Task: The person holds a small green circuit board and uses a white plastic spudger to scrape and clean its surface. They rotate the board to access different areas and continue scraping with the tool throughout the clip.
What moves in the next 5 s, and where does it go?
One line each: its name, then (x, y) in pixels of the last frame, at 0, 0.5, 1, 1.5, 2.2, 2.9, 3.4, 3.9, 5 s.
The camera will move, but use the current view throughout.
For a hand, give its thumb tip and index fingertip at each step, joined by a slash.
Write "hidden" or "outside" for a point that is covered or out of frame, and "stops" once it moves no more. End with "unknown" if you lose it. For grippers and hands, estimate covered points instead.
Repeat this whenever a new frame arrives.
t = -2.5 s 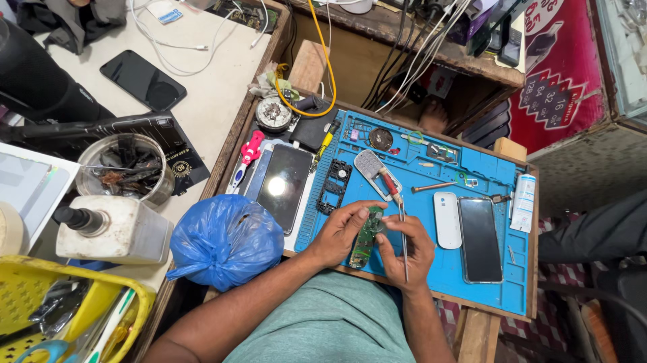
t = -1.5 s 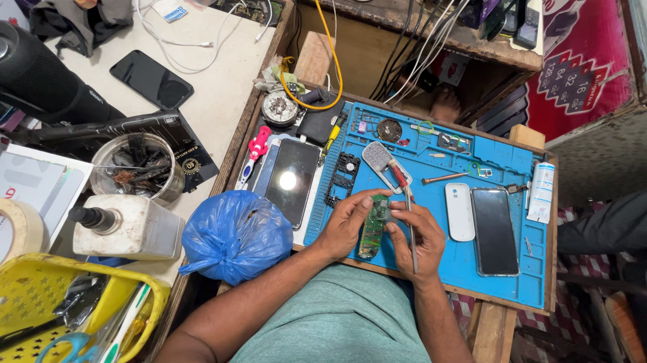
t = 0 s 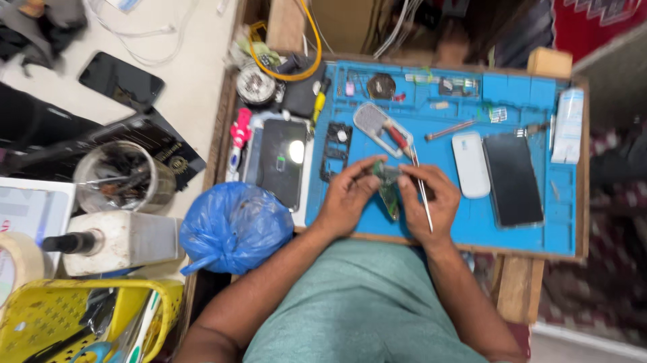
small green circuit board: (387, 192) (382, 187) (384, 190) (384, 187) (375, 197) (369, 204) (371, 206) (377, 190) (375, 185)
silvery-white tweezers (spudger tool): (423, 194) (414, 193) (421, 188) (416, 194) (425, 192) (424, 195) (431, 193) (413, 207) (412, 212)
small gray metal shield cover: (390, 174) (384, 175) (388, 175) (387, 175) (393, 179) (393, 186) (393, 182) (386, 164) (379, 164)
left hand: (378, 181)/(384, 161) (372, 182)/(380, 159) (368, 178)/(379, 159) (369, 179)/(379, 161) (360, 172)/(386, 170) (356, 173)/(387, 182) (358, 175)/(386, 178) (366, 185)/(377, 166) (371, 192)/(373, 164)
right hand: (401, 178)/(401, 166) (392, 179)/(397, 174) (398, 172)/(402, 170) (394, 177)/(400, 175) (406, 172)/(405, 174) (406, 179)/(402, 183) (416, 176)/(407, 175) (384, 196)/(396, 196) (382, 197)/(391, 197)

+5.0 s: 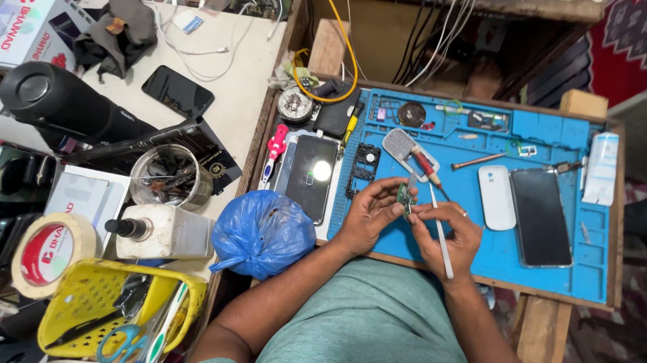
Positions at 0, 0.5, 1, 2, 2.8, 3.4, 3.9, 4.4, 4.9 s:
small green circuit board: (405, 202) (401, 215) (391, 211) (389, 215) (396, 225) (400, 223) (401, 226) (414, 212) (430, 204)
silvery-white tweezers (spudger tool): (441, 232) (459, 227) (509, 238) (636, 268) (456, 217) (460, 222) (464, 216) (502, 196) (501, 169)
small gray metal shield cover: (411, 182) (411, 185) (404, 180) (412, 191) (423, 205) (425, 209) (428, 209) (468, 180) (457, 159)
tiny thin metal strip: hidden (428, 210) (454, 209) (454, 209) (454, 209) (454, 209) (454, 209) (454, 209) hidden
left hand: (401, 208)/(406, 181) (388, 199)/(405, 183) (370, 184)/(394, 178) (371, 185)/(402, 187) (388, 188)/(421, 197) (393, 194)/(421, 195) (397, 199)/(423, 202) (397, 199)/(406, 178) (408, 213)/(399, 190)
right hand: (412, 215)/(421, 215) (433, 210)/(442, 208) outside (575, 219)/(588, 218) (431, 199)/(431, 198) (434, 210)/(441, 206) (446, 202)/(450, 201) (481, 182)/(484, 175) (480, 162)/(487, 152)

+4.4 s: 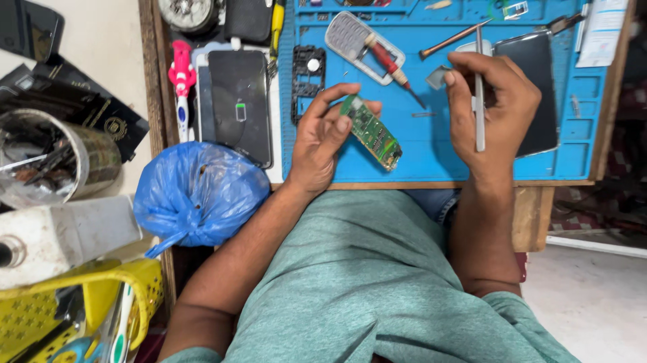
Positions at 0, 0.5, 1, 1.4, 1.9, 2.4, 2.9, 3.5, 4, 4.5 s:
small green circuit board: (371, 132) (390, 118) (405, 111) (405, 102) (396, 87) (401, 86) (397, 87) (362, 57) (365, 69) (368, 71)
silvery-white tweezers (spudger tool): (479, 91) (476, 49) (460, 113) (462, 101) (441, 109) (441, 99) (442, 110) (426, 113) (408, 116) (411, 116)
small gray metal shield cover: (438, 78) (420, 46) (390, 34) (390, 34) (390, 34) hidden hidden hidden hidden hidden
left hand: (347, 120)/(355, 87) (363, 136)/(348, 105) (382, 148)/(361, 117) (376, 137)/(379, 99) (380, 135)/(372, 83) (383, 130)/(382, 76) (377, 131)/(374, 79) (358, 109)/(348, 86) (362, 116)/(359, 96) (367, 120)/(360, 99)
right hand: (452, 75)/(456, 64) (450, 44)/(458, 27) (435, 110)/(432, 96) (427, 95)/(430, 75) (399, 108)/(414, 67) (395, 93)/(425, 48) (398, 105)/(420, 59) (391, 110)/(397, 82) (375, 115)/(379, 91) (377, 111)/(379, 91)

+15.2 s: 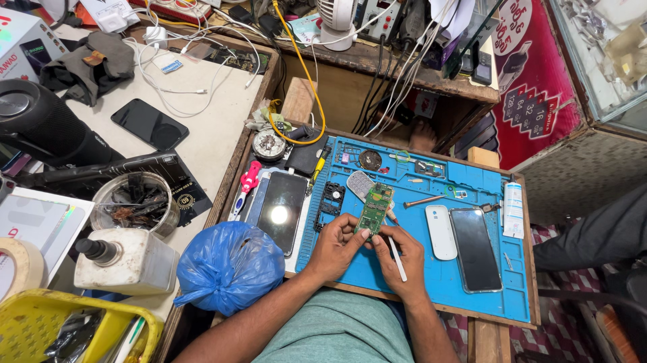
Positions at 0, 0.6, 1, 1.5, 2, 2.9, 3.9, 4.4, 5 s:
left hand: (368, 233)/(368, 232) (367, 233)/(367, 232) (368, 233)/(368, 233) (367, 234)/(367, 233) (367, 234)/(366, 235) (366, 237)/(365, 237) (371, 246)/(368, 238) stops

